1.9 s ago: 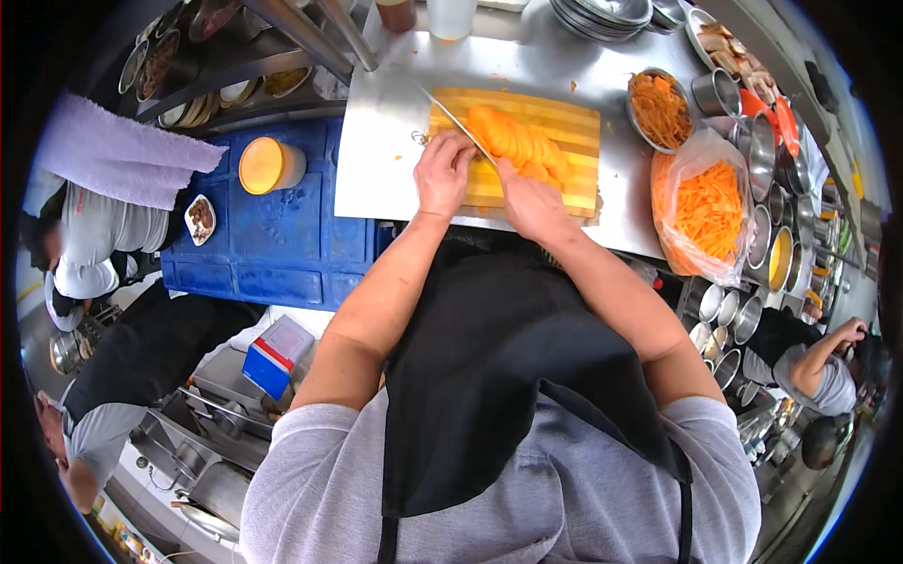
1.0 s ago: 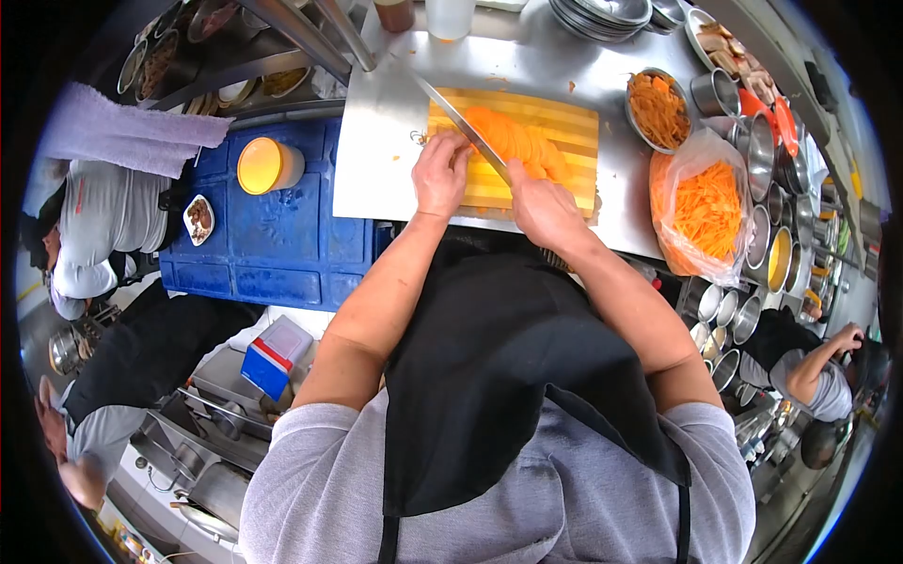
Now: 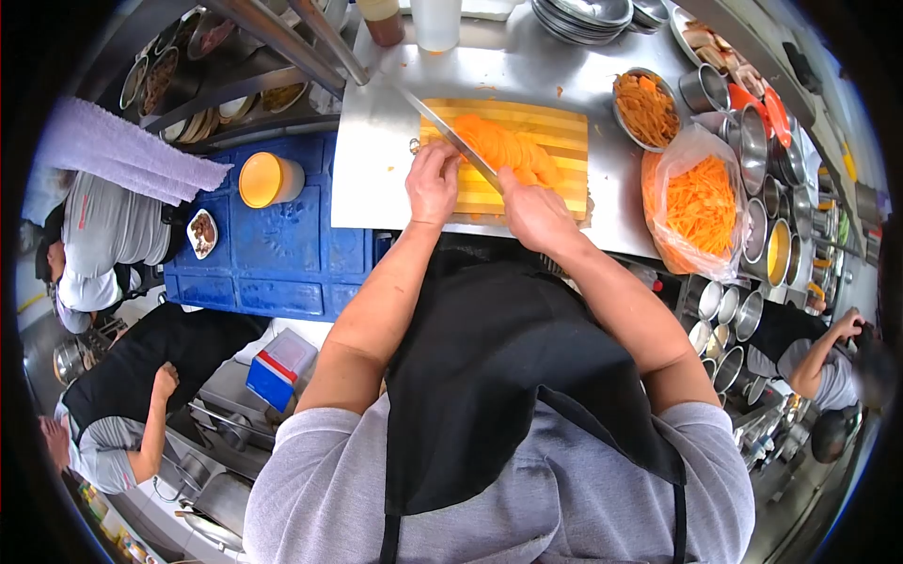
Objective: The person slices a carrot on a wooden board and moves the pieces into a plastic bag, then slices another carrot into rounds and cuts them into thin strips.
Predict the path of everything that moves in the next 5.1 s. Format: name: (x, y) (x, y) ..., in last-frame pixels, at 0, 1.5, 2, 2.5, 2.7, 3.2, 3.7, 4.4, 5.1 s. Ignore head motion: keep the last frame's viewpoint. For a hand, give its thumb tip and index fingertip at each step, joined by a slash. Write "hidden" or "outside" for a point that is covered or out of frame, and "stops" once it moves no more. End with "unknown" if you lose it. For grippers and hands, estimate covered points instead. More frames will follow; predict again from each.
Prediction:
large knife with yellow handle: (477, 161) (560, 152) (568, 155) (496, 179) (508, 174) (505, 187) (497, 187) (497, 182) (501, 180)
peeled carrot piece: (451, 155) (456, 131) (424, 114) (403, 168) (450, 168) (460, 170) stops
left hand: (453, 159)/(452, 152) (464, 137)/(460, 123) (429, 117)/(427, 112) (405, 170)/(402, 155) (456, 172)/(458, 162) (465, 176)/(465, 168) stops
right hand: (518, 205)/(512, 184) (571, 198)/(577, 190) (584, 202)/(586, 187) (525, 216)/(526, 200) (543, 216)/(542, 198) (549, 231)/(538, 210) (537, 232)/(529, 211) (534, 229)/(528, 210) (545, 234)/(539, 215)

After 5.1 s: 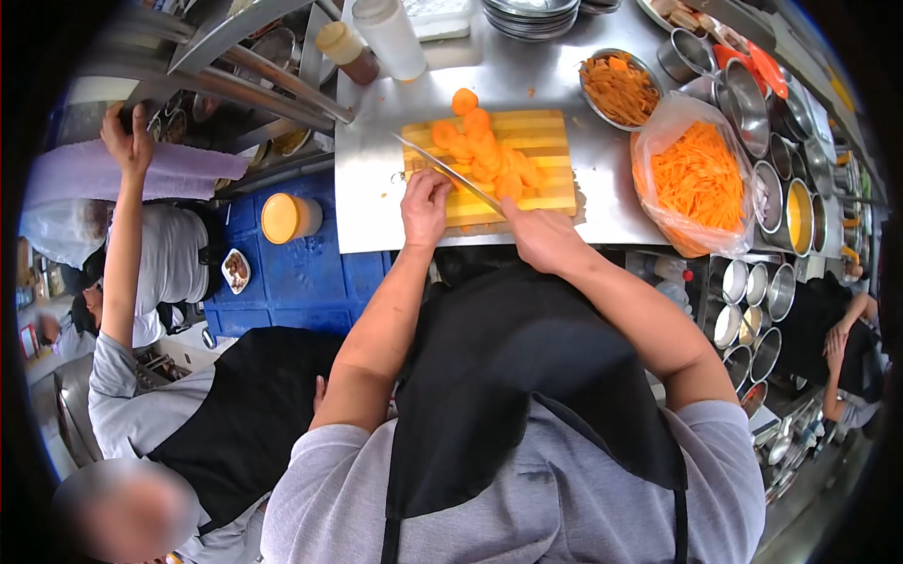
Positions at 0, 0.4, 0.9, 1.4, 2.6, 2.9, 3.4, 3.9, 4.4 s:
large knife with yellow handle: (474, 189) (471, 190) (464, 186) (559, 156) (609, 177) (609, 178) (599, 179) (592, 170) (585, 170)
peeled carrot piece: (442, 185) (441, 184) (442, 184) (455, 171) hidden hidden hidden hidden hidden
small stack of carrot slices: hidden hidden hidden hidden (523, 119) (535, 134) (541, 149) stops
left hand: (445, 187)/(444, 181) (445, 185)/(443, 181) (446, 187)/(444, 182) (456, 181)/(454, 159) (523, 122)/(518, 110) (541, 146)/(529, 128) (535, 174)/(526, 146) (542, 182)/(535, 158) (522, 185)/(523, 173)
right hand: (526, 234)/(518, 216) (521, 234)/(513, 217) (505, 225)/(498, 209) (579, 207)/(585, 197) (624, 218)/(628, 212) (622, 222)/(627, 213) (614, 220)/(617, 208) (605, 211)/(606, 197) (601, 211)/(601, 198)

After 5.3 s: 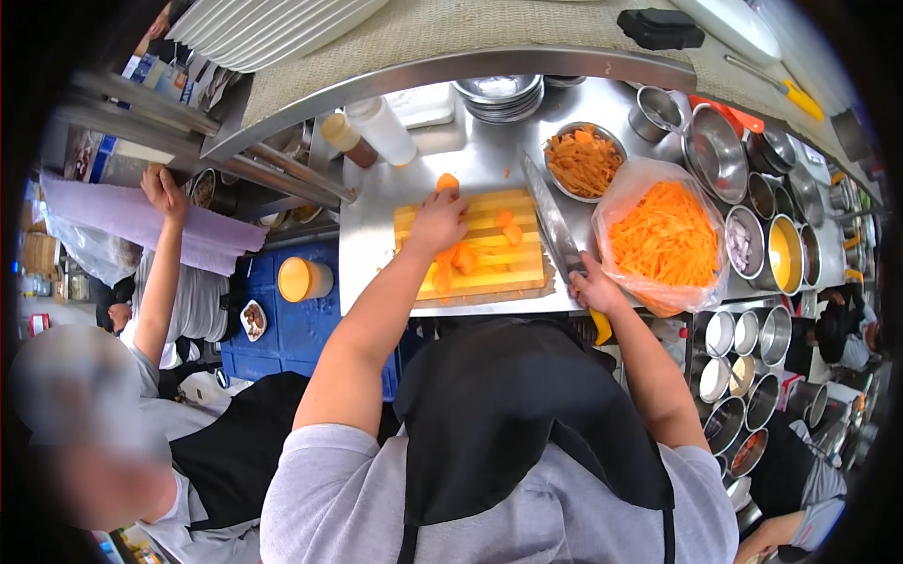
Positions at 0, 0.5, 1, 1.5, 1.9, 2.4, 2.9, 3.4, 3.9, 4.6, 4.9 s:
large knife with yellow handle: (560, 240) (560, 241) (559, 242) (560, 245) (562, 245) (559, 247) (546, 252) (534, 239) (525, 219) (550, 249) (536, 249)
round carrot slice: (447, 183) (449, 182) (407, 197) hidden hidden hidden hidden hidden hidden hidden hidden
small stack of carrot slices: (509, 227) (509, 227) (509, 227) (511, 227) (513, 236) (512, 231) (515, 236) (542, 241) (538, 236) (512, 234) (513, 236)
left hand: (463, 223)/(462, 212) (451, 185)/(437, 174) (423, 196)/(407, 186) (497, 219)/(500, 204) (508, 219)/(505, 207) (519, 239)/(504, 222) (515, 244)/(512, 233) (507, 242)/(505, 227) (523, 242)/(534, 232) (465, 234)/(467, 220) (512, 241)/(511, 230)
right hand: (570, 275)/(578, 256) (569, 274)/(576, 255) (568, 274)/(576, 254) (569, 274)/(576, 253) (570, 274)/(577, 255) (570, 275)/(574, 258) (567, 285)/(564, 270) (560, 284)/(568, 248) (553, 265)/(559, 223) (574, 288)/(575, 271) (572, 296)/(568, 275)

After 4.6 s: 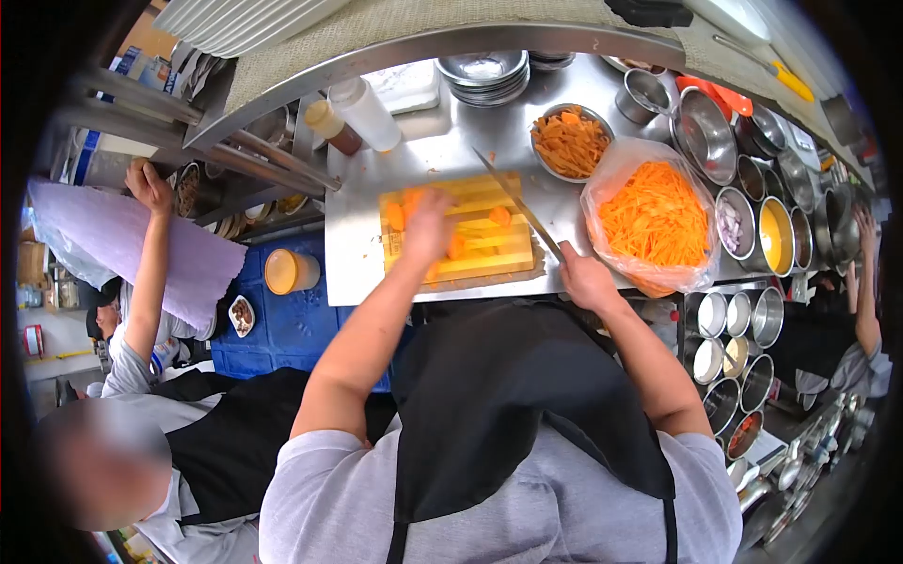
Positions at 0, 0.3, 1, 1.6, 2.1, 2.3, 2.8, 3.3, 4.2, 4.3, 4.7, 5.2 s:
large knife with yellow handle: (539, 230) (524, 231) (518, 230) (516, 227) (509, 223) stops
stack of carrot rounds: hidden hidden hidden hidden hidden hidden hidden hidden (396, 220) (391, 220) (406, 192) (429, 196)
left hand: (452, 217)/(453, 203) (500, 223)/(498, 212) (496, 216)/(496, 212) (494, 219)/(495, 215) (492, 214)/(493, 209) (491, 216)/(491, 214) (485, 220)/(488, 220) (483, 210)/(486, 210) (381, 225)/(397, 203) (383, 227)/(392, 207) (403, 198)/(395, 179) (423, 195)/(412, 191)
right hand: (564, 269)/(565, 252) (563, 277)/(558, 257) (553, 265)/(549, 249) (549, 264)/(544, 244) (541, 259)/(538, 245) (541, 257)/(537, 243) (538, 254)/(535, 240) (536, 258)/(533, 241) stops

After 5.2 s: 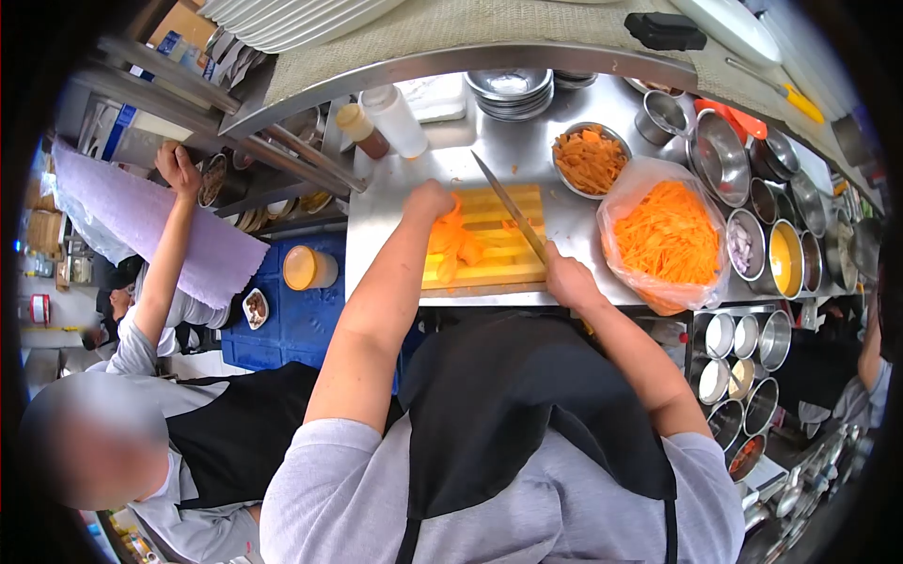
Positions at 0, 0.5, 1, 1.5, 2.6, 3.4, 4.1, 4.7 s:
large knife with yellow handle: (528, 231) (536, 237) (532, 223) (526, 227) (521, 224) (518, 223) stops
stack of carrot rounds: (451, 204) (461, 198) (505, 215) (512, 222) stops
left hand: (446, 203)/(435, 198) (460, 205)/(449, 187) (510, 223)/(488, 197) (521, 242)/(500, 206) (508, 228)/(509, 225) (504, 229)/(506, 227) stops
right hand: (557, 273)/(553, 255) (553, 269)/(557, 260) (558, 260)/(556, 245) (549, 265)/(548, 252) (548, 263)/(549, 251) (548, 260)/(546, 248) (545, 259)/(543, 248) (544, 267)/(541, 254)

